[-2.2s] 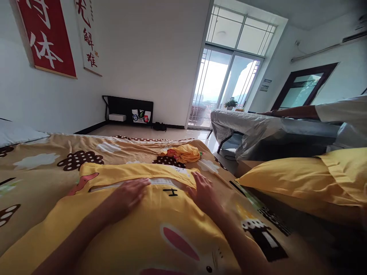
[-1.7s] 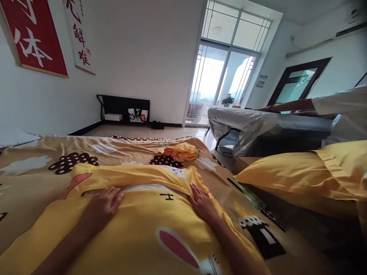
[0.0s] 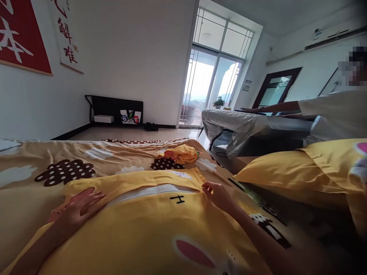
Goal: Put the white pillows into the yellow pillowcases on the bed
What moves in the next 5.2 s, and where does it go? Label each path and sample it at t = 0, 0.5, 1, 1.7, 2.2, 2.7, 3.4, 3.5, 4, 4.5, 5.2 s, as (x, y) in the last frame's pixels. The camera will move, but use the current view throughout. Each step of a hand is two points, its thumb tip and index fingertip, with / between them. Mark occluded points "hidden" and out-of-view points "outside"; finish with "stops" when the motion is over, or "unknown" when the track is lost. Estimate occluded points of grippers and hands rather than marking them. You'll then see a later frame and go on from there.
yellow rabbit-print pillowcase with pillow inside: (146, 231) (139, 235) (140, 232) (142, 231) (138, 231) (136, 232) (137, 233) stops
left hand: (102, 205)/(105, 196) (87, 206)/(90, 208) (82, 210)/(85, 211) (82, 210)/(89, 208) (76, 207)/(83, 203) (79, 208)/(80, 209) (74, 204)/(83, 201) (77, 204)/(85, 204) (79, 204)/(77, 212) (75, 203)/(73, 213) (74, 204)/(74, 212)
right hand: (206, 188)/(203, 190) (128, 215)/(128, 214) (92, 217)/(95, 217) (89, 215)/(90, 214) (81, 209)/(90, 209) (78, 203)/(86, 204) (79, 204)/(90, 204) (78, 205)/(90, 205) (85, 209)/(96, 207) (109, 203)/(119, 201) (135, 195)/(143, 195)

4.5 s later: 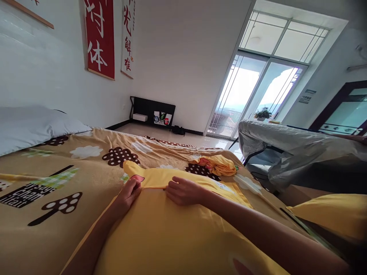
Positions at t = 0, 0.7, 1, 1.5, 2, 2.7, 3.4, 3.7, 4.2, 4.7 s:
yellow rabbit-print pillowcase with pillow inside: (183, 231) (186, 233) (186, 233) (192, 228) (211, 221) (216, 222) (199, 223) (195, 226) (191, 225) (191, 226)
left hand: (142, 186)/(139, 193) (142, 186)/(138, 192) (142, 185)/(138, 192) (143, 185)/(137, 191) (155, 192)/(158, 185) (224, 193)/(221, 198) (220, 191)/(219, 195) (220, 189)/(217, 194) (222, 191)/(219, 195) (221, 195)/(220, 198)
right hand: (167, 194)/(173, 195) (190, 195)/(195, 197) (199, 194)/(204, 196) (222, 197)/(225, 200) (228, 195)/(233, 201) (228, 197)/(229, 200) (229, 201)/(230, 205) (241, 202)/(242, 206) (249, 211)/(248, 210) (249, 208)/(245, 202)

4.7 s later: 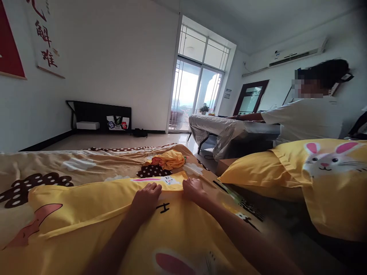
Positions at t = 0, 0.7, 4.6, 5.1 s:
yellow rabbit-print pillowcase with pillow inside: (129, 238) (131, 235) (126, 226) (126, 235)
left hand: (157, 192)/(158, 195) (154, 193)/(157, 195) (62, 195)/(65, 188) (69, 249)/(81, 230)
right hand: (185, 193)/(184, 188) (179, 197)/(178, 195) (180, 176)/(180, 171) (176, 199)/(174, 189)

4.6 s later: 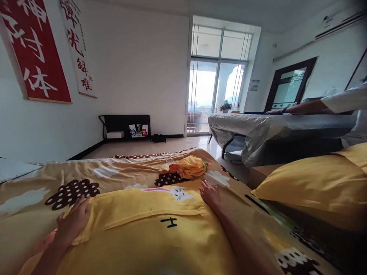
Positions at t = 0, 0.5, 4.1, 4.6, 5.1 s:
yellow rabbit-print pillowcase with pillow inside: (143, 243) (142, 254) (133, 205) (132, 270) (144, 235)
left hand: (88, 203)/(92, 196) (89, 262)/(102, 241) unknown
right hand: (200, 187)/(200, 181) (197, 218)/(194, 204) (257, 182)/(248, 176) (265, 126)/(259, 127) (187, 190)/(187, 180)

